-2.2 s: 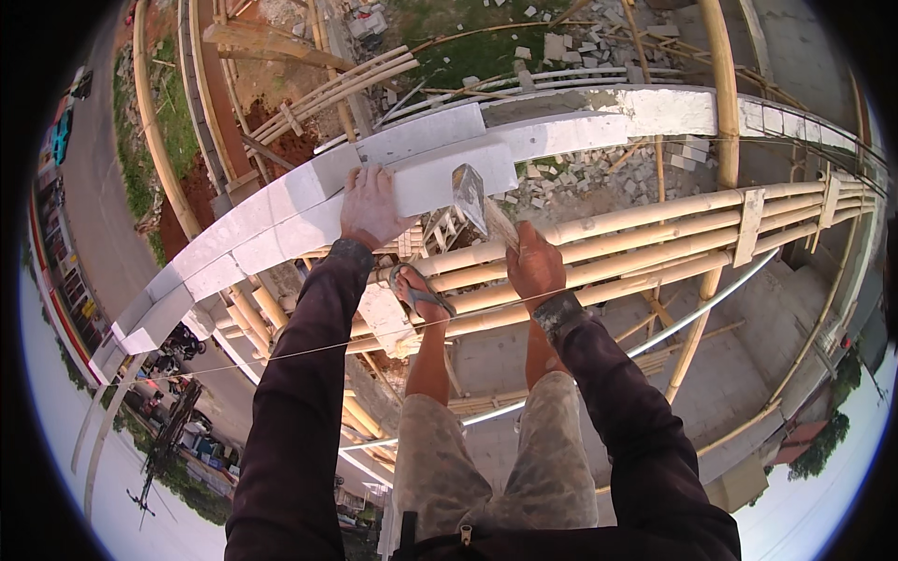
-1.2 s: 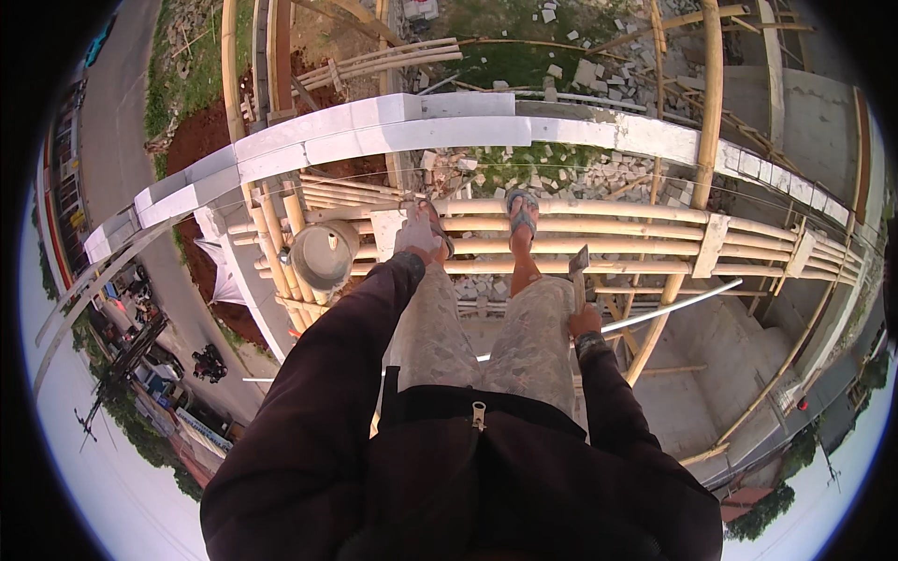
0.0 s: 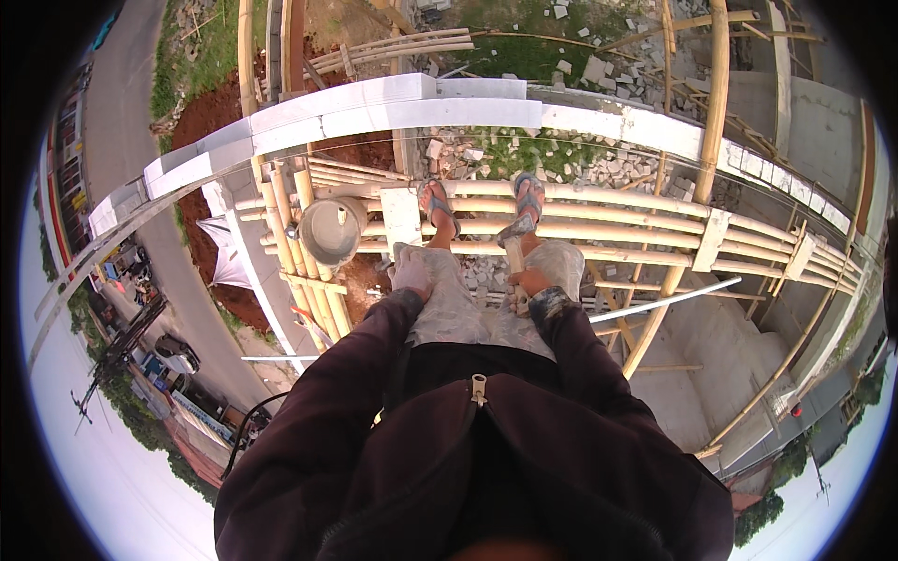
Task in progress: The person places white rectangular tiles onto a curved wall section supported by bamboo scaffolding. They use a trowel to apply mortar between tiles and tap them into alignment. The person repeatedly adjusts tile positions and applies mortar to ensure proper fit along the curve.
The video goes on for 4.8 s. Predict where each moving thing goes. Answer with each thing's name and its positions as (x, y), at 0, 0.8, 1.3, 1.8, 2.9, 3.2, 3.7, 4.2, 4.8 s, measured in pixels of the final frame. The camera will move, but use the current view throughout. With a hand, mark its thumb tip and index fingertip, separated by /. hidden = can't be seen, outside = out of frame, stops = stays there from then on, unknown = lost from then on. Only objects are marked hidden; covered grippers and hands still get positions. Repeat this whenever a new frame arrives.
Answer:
wooden-handled hatchet hammer: (515, 251) (516, 250) (517, 252) (502, 197) (364, 100) (364, 99) (358, 86) (365, 99) (364, 104)
left hand: (424, 270)/(415, 257) (428, 273)/(417, 261) (429, 274)/(419, 265) (418, 213)/(405, 214) (407, 102)/(401, 120) (401, 107)/(401, 117) (407, 107)/(399, 120) (403, 109)/(402, 117) (341, 116)/(341, 121)
right hand: (508, 277)/(510, 280) (509, 279)/(511, 283) (509, 280)/(512, 283) (511, 227)/(515, 213) (382, 116)/(388, 103) (384, 113)/(392, 105) (374, 107)/(385, 100) (383, 112)/(390, 99) (384, 117)/(392, 106)

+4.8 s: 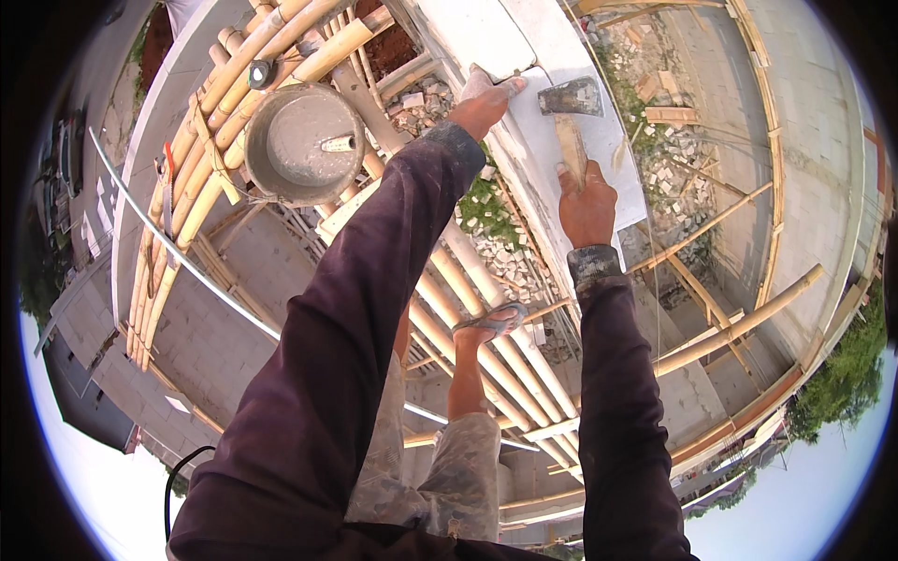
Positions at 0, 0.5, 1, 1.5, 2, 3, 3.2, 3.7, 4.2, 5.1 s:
wooden-handled hatchet hammer: (568, 123) (488, 308) (692, 201) (626, 164) (629, 156) (612, 162) (666, 157) (603, 139) (607, 173) (661, 208)
left hand: (525, 79)/(500, 68) (514, 82)/(498, 79) (579, 110)/(590, 75) (588, 103)/(583, 78) (588, 104)/(582, 78) (592, 113)/(585, 89) (590, 89)/(578, 74) (577, 54)/(565, 43) (576, 50)/(566, 40) (563, 45)/(552, 36)
right hand: (564, 173)/(580, 172) (496, 361)/(510, 338) (682, 236)/(684, 229) (627, 186)/(625, 181) (624, 176)/(622, 171) (618, 184)/(619, 182) (646, 196)/(659, 189) (604, 191)/(618, 181) (608, 216)/(622, 210) (629, 231)/(637, 231)

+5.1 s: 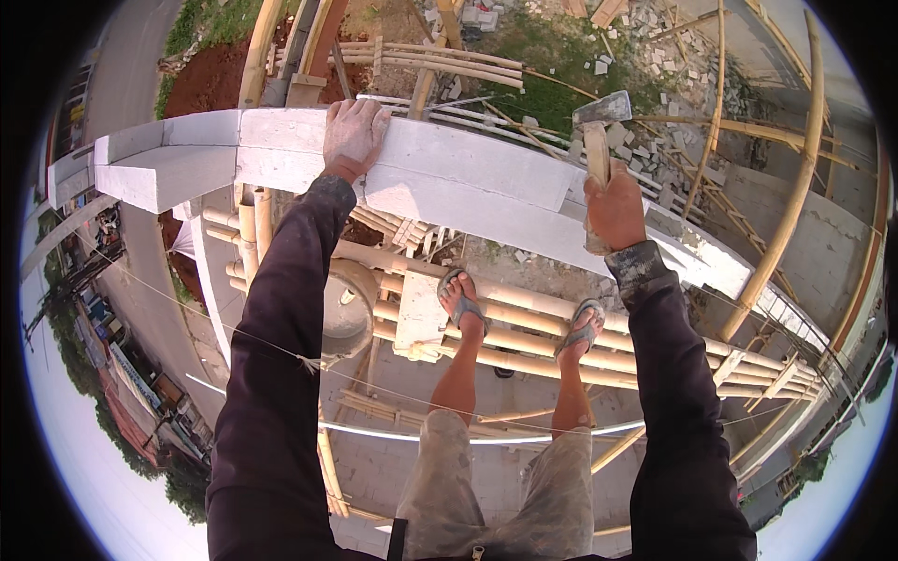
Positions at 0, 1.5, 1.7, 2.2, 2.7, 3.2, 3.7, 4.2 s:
wooden-handled hatchet hammer: (598, 135) (611, 199) (542, 214) (503, 220) (466, 221) (478, 172) (757, 444) (677, 307)
left hand: (385, 112)/(377, 110) (391, 111)/(384, 101) (407, 135)/(380, 104) unknown
right hand: (588, 186)/(599, 176) (592, 251)/(604, 237) (564, 266)/(570, 236) (535, 256)/(536, 232) (509, 254)/(509, 236) (543, 215)/(544, 190) (711, 428)/(713, 418) (669, 315)/(660, 319)

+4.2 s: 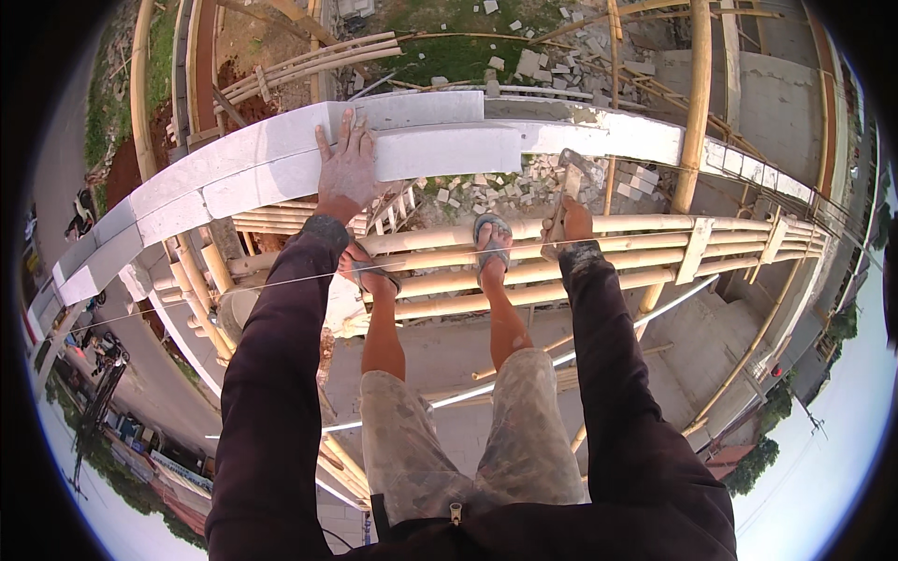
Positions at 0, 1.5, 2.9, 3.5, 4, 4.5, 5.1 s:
wooden-handled hatchet hammer: (571, 184) (556, 224) (307, 216) (301, 173) (347, 166) (291, 179) (409, 200)
left hand: (392, 181)/(366, 133) (409, 184)/(361, 150) (366, 281)/(373, 274) (350, 293)/(354, 284) (357, 286)/(364, 278) (361, 281)/(364, 273) (368, 266)/(372, 260)
right hand: (565, 196)/(556, 204) (550, 244)/(550, 251) (316, 232)/(312, 222) (311, 182)/(309, 179) (352, 177)/(353, 175) (307, 191)/(302, 182) (409, 215)/(413, 210)

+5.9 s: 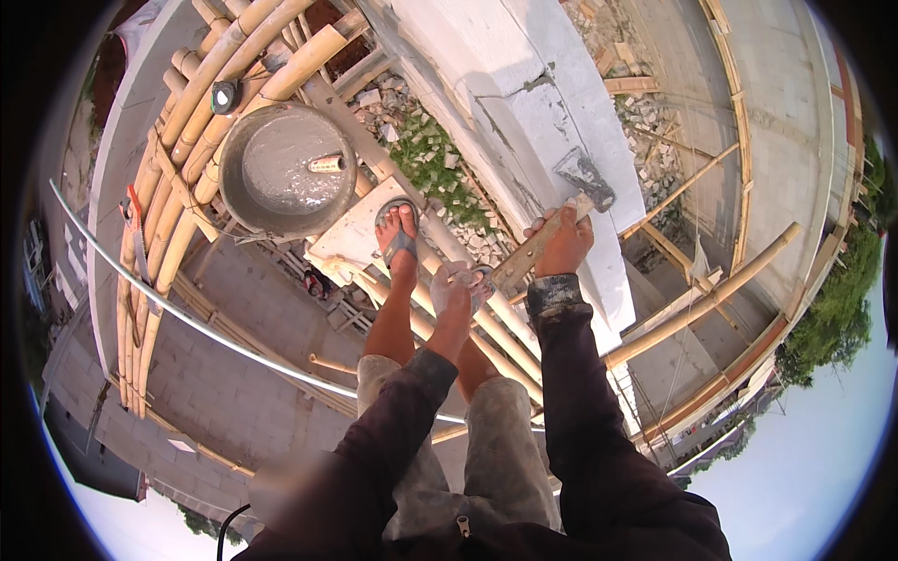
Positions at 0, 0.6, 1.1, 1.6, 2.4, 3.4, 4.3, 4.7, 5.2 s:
wooden-handled hatchet hammer: (572, 205) (415, 326) (377, 369) (381, 365) (391, 366) (389, 369) (369, 388) (359, 377) (350, 373)
mortar trowel: (319, 164) (319, 164) (319, 164) (321, 185) (317, 187) (324, 188) stops
left hand: (469, 270)/(468, 267) (463, 389)/(464, 369) (416, 430)/(413, 418) (424, 418)/(422, 406) (434, 412)/(433, 403) (432, 411)/(433, 407) (416, 430)/(418, 422) (406, 422)/(405, 414) (397, 418)/(396, 412)
right hand: (572, 202)/(562, 208) (447, 271)/(456, 277) (342, 170)/(345, 166) (367, 175)/(375, 179) (364, 198)/(367, 183) (365, 198)/(362, 175) (509, 188)/(499, 149) (554, 120)/(561, 86) (547, 115)/(564, 80)

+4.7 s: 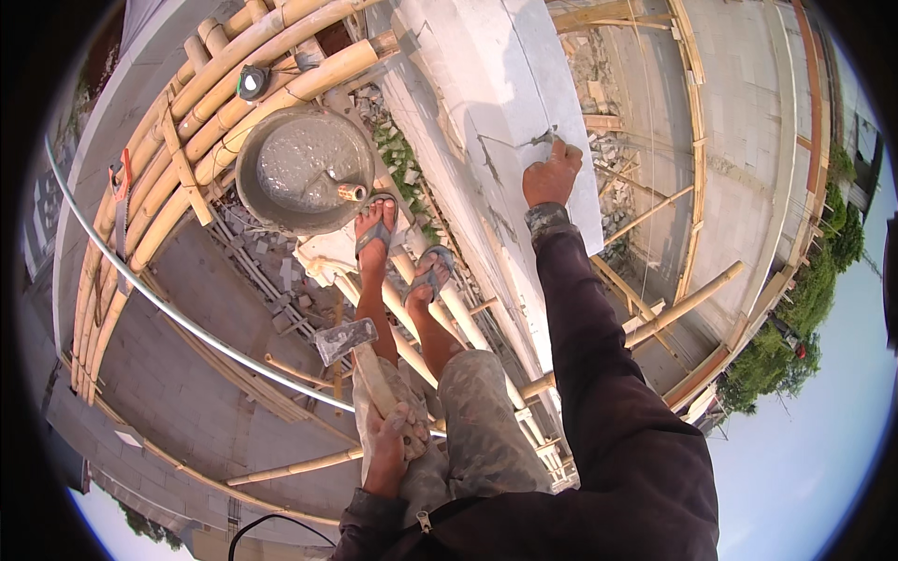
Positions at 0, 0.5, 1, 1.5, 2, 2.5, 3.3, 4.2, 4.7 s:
wooden-handled hatchet hammer: (363, 365) (355, 361) (350, 359) (348, 359) (353, 353) (360, 356) (352, 356) (343, 351) (341, 344)
mortar trowel: (341, 187) (341, 187) (341, 187) (341, 187) (341, 187) (341, 187) (321, 177) (562, 177) (584, 165)
left hand: (407, 405)/(402, 400) (398, 401)/(394, 398) (393, 398)/(392, 399) (393, 396)/(392, 397) (395, 395)/(394, 394) (403, 396)/(402, 388) (392, 391)/(390, 387) (378, 397)/(373, 391) (376, 394)/(370, 388)
right hand: (542, 165)/(553, 139) (537, 160)/(556, 134) (534, 181)/(547, 153) (535, 180)/(556, 145) (516, 199)/(550, 165) (393, 212)/(401, 208) (329, 216)/(339, 214) (533, 237)/(548, 234) (555, 212)/(548, 210)

